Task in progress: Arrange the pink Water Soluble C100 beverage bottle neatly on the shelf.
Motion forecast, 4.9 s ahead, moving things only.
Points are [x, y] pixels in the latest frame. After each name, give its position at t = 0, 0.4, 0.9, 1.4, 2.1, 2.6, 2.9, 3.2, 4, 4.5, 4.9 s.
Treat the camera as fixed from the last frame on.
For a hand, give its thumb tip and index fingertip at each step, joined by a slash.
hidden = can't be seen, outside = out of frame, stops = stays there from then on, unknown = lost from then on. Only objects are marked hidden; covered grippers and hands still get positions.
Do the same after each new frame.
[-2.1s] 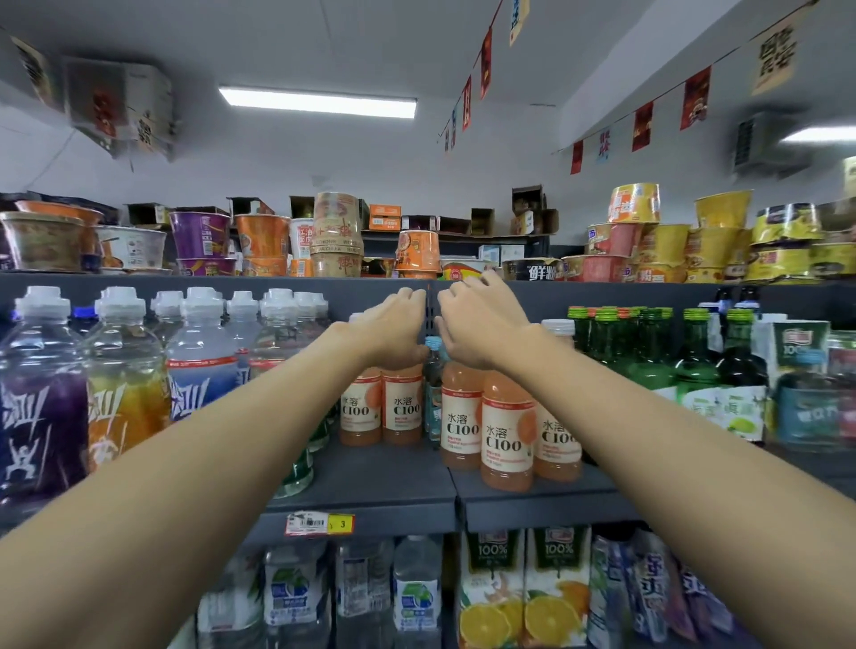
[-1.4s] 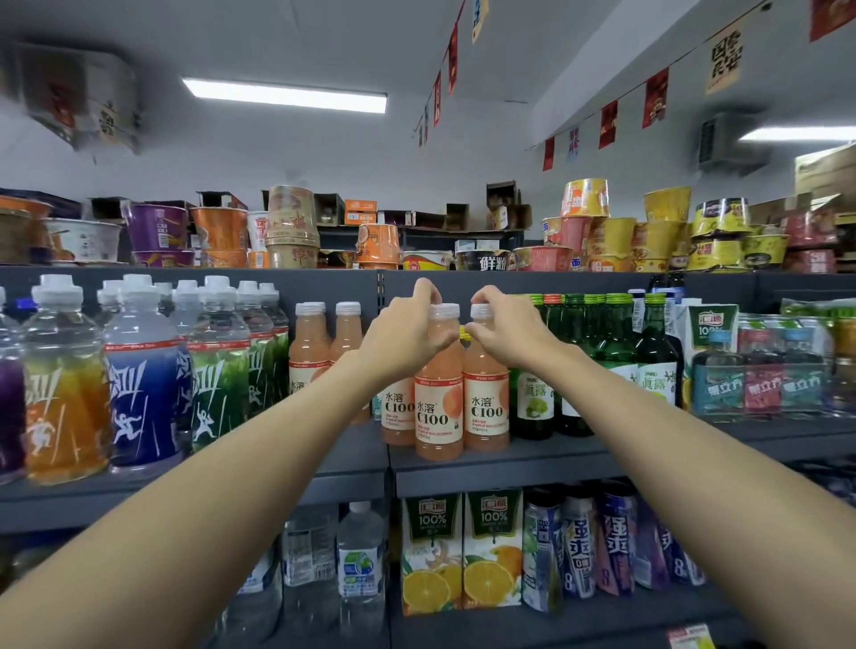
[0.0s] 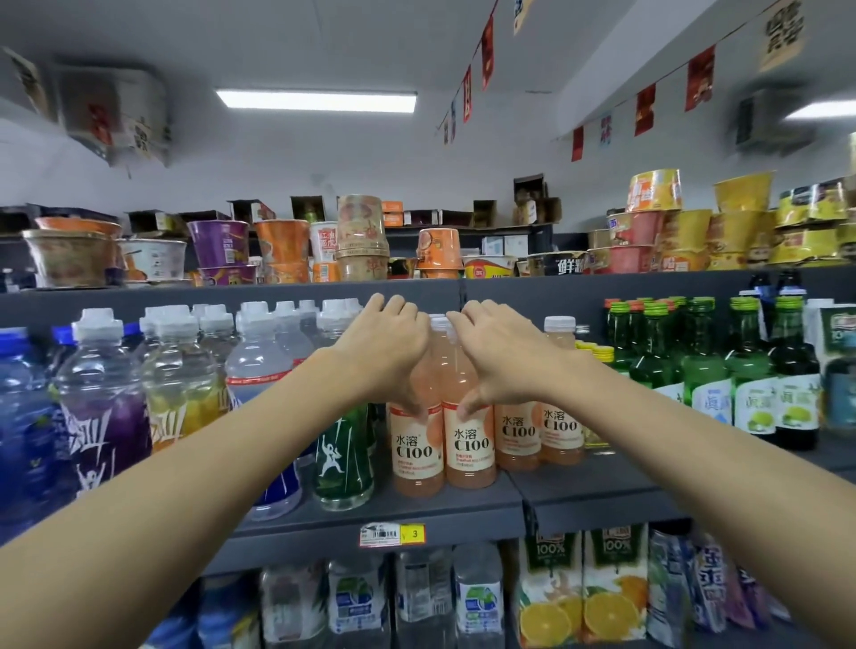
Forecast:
pink C100 bottle: [416, 426] [411, 411] [411, 409] [436, 410] [436, 410] [436, 410] hidden hidden hidden hidden hidden
pink C100 bottle: [469, 420] [456, 407] [454, 404] [457, 414] [457, 414] hidden hidden hidden hidden hidden hidden
pink C100 bottle: [518, 420] [518, 420] [518, 420] [518, 420] [518, 406] [471, 419] [421, 425] [425, 422] [418, 416] stops
pink C100 bottle: [562, 409] [562, 409] [562, 409] [562, 409] [570, 400] [531, 415] [479, 418] [477, 417] [475, 415] stops
left hand: [429, 415]/[414, 329] [425, 402]/[410, 328] [421, 398]/[406, 326] [494, 386]/[467, 290] [545, 365]/[528, 319] [493, 369]/[481, 326] [444, 375]/[432, 327] [470, 467]/[407, 332] [446, 502]/[394, 397] stops
right hand: [452, 415]/[456, 324] [442, 402]/[449, 325] [440, 398]/[446, 323] [498, 349]/[499, 305] [543, 339]/[548, 317] [501, 341]/[509, 324] [451, 345]/[460, 326] [448, 404]/[486, 317] [458, 494]/[490, 393] [458, 498]/[479, 407] [457, 496]/[476, 414]

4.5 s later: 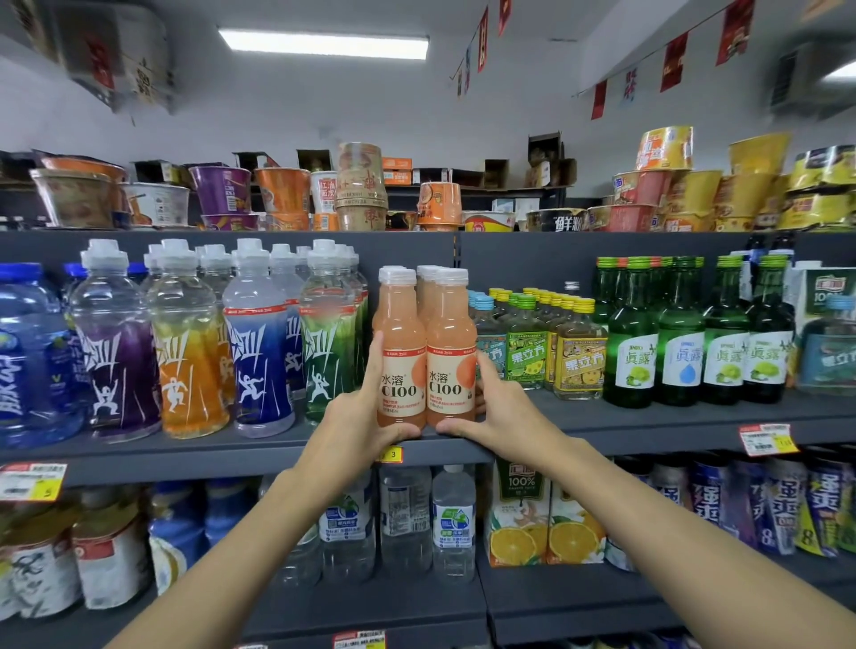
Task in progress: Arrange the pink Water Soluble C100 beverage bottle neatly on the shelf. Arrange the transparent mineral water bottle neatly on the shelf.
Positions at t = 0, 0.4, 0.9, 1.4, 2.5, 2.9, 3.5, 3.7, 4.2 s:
small clear water bottle: [453, 523] [453, 523] [453, 523] [453, 523] [453, 523] [454, 510] [491, 532] [490, 530] [482, 532]
left hand: [419, 431]/[375, 332] [420, 430]/[374, 334] [415, 429]/[374, 336] [411, 424]/[373, 335] [408, 555]/[391, 532] [425, 558]/[385, 522] [441, 531]/[381, 538] [440, 543]/[381, 543] [410, 585]/[392, 531]
right hand: [433, 426]/[459, 349] [433, 425]/[457, 356] [431, 423]/[455, 363] [433, 425]/[456, 362] [447, 553]/[475, 521] [432, 538]/[475, 524] [470, 560]/[508, 533] [473, 563]/[513, 529] [472, 578]/[504, 534]

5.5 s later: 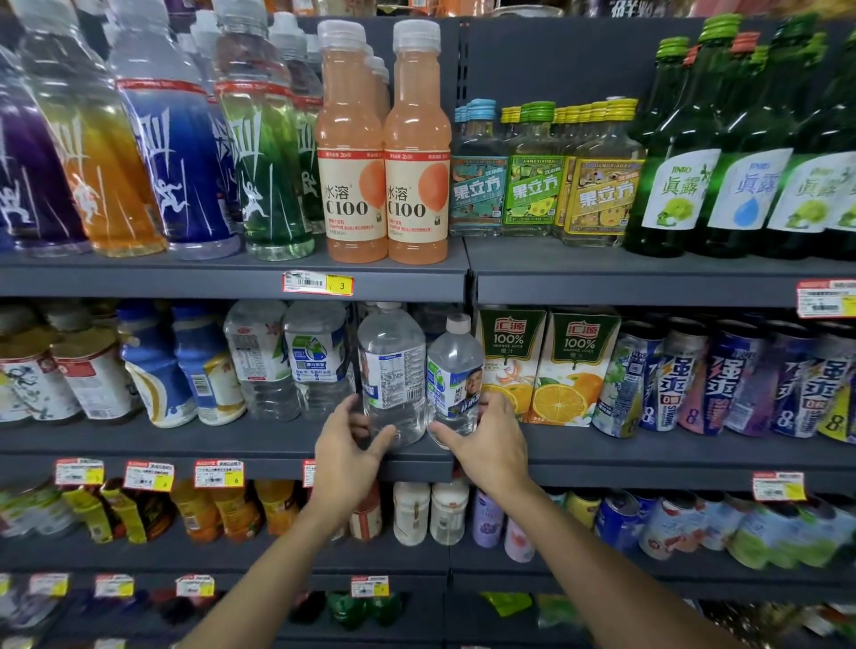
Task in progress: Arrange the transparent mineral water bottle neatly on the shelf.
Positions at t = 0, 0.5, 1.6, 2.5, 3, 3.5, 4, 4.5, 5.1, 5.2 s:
left hand: [391, 428]/[358, 394] [411, 428]/[363, 391] [408, 445]/[376, 392] [402, 448]/[375, 395] [402, 447]/[376, 394] [372, 417]/[342, 384] [262, 396]/[239, 383] [244, 407]/[229, 393] [270, 399]/[268, 385] [286, 397]/[279, 380]
right hand: [432, 421]/[477, 399] [434, 425]/[479, 402] [432, 447]/[458, 401] [436, 444]/[455, 419] [436, 446]/[455, 411] [421, 426]/[471, 399] [334, 425]/[363, 426] [290, 392]/[356, 380] [292, 405]/[339, 400] [292, 408]/[335, 405]

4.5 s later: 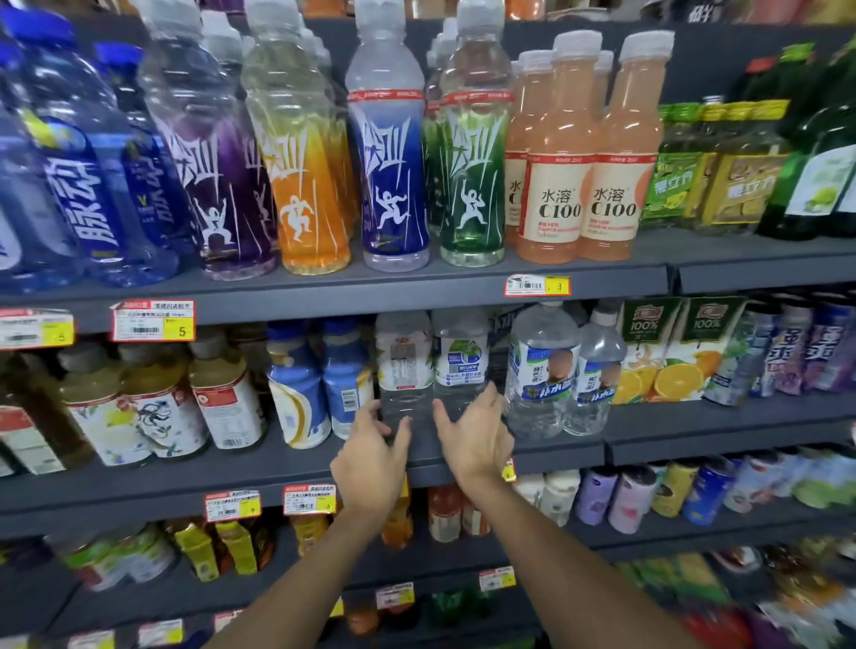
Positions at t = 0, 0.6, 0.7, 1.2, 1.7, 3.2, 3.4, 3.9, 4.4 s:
clear water bottle with green and white label: [404, 364] [404, 364] [404, 364] [404, 364] [404, 364] [405, 363] [404, 364] [403, 387] [400, 384]
left hand: [402, 418]/[377, 405] [433, 407]/[417, 393] [451, 403]/[427, 387] [491, 401]/[448, 399] [482, 398]/[448, 409] [438, 387]/[379, 397] [437, 390]/[380, 400] [422, 425]/[380, 402] [427, 431]/[370, 407]
right hand: [440, 397]/[497, 380] [452, 410]/[491, 401] [457, 413]/[489, 406] [494, 443]/[481, 421] [485, 423]/[507, 376] [475, 423]/[504, 422] [473, 421]/[507, 414] [460, 427]/[495, 442] [451, 418]/[505, 418]

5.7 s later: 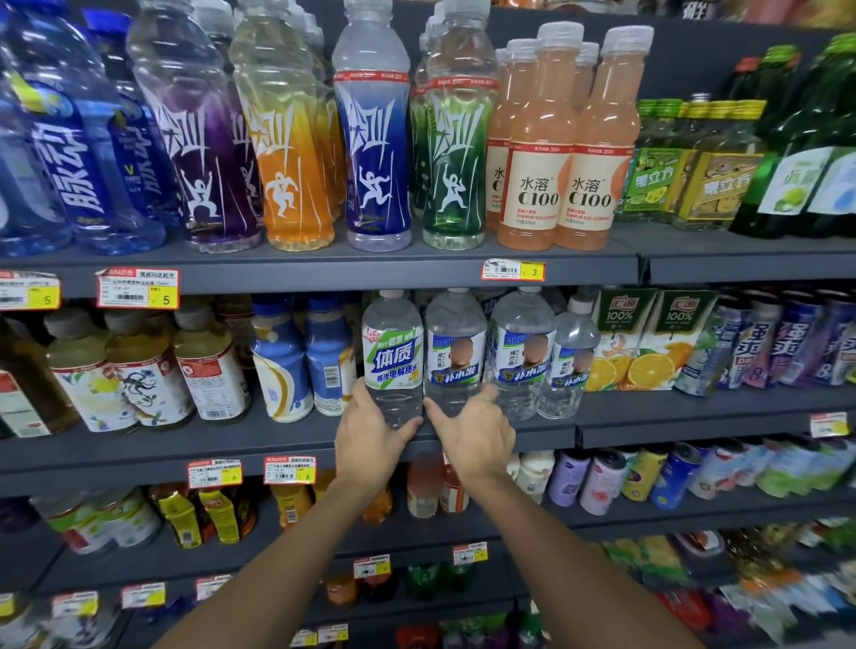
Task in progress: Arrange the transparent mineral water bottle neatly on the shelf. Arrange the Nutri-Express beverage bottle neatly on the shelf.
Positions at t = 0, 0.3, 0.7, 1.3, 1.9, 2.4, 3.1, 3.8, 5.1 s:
left hand: [420, 418]/[371, 381] [408, 428]/[371, 375] [407, 427]/[372, 369] [401, 425]/[370, 380] [401, 426]/[371, 380] [398, 425]/[373, 382] [397, 424]/[370, 380] [391, 409]/[362, 383] [301, 393]/[272, 389]
right hand: [431, 398]/[487, 393] [446, 417]/[486, 406] [438, 415]/[486, 430] [427, 383]/[484, 381] [434, 395]/[484, 387] [454, 423]/[487, 412] [457, 421]/[486, 408] [451, 421]/[488, 430] [318, 395]/[364, 368]

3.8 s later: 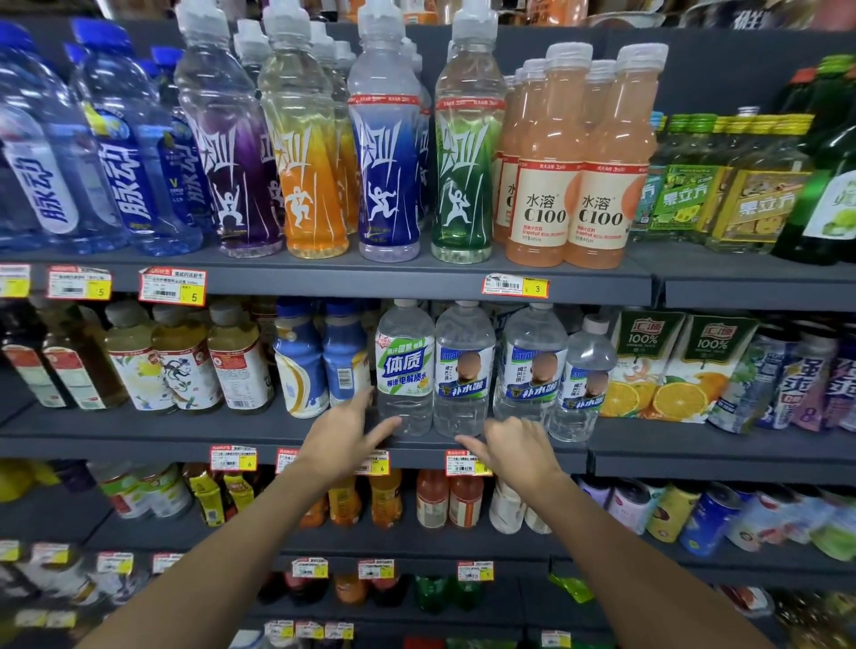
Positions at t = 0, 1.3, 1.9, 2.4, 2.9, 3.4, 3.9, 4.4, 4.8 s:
left hand: [397, 415]/[374, 387] [317, 391]/[291, 385] [309, 396]/[290, 391] [299, 402]/[280, 388] [297, 416]/[282, 385] [302, 418]/[286, 389] [304, 423]/[291, 382] [305, 432]/[290, 383] [305, 432]/[293, 385]
right hand: [456, 433]/[494, 446] [333, 394]/[378, 373] [332, 410]/[367, 391] [326, 406]/[374, 386] [324, 416]/[365, 402] [322, 422]/[366, 399] [327, 424]/[364, 401] stops

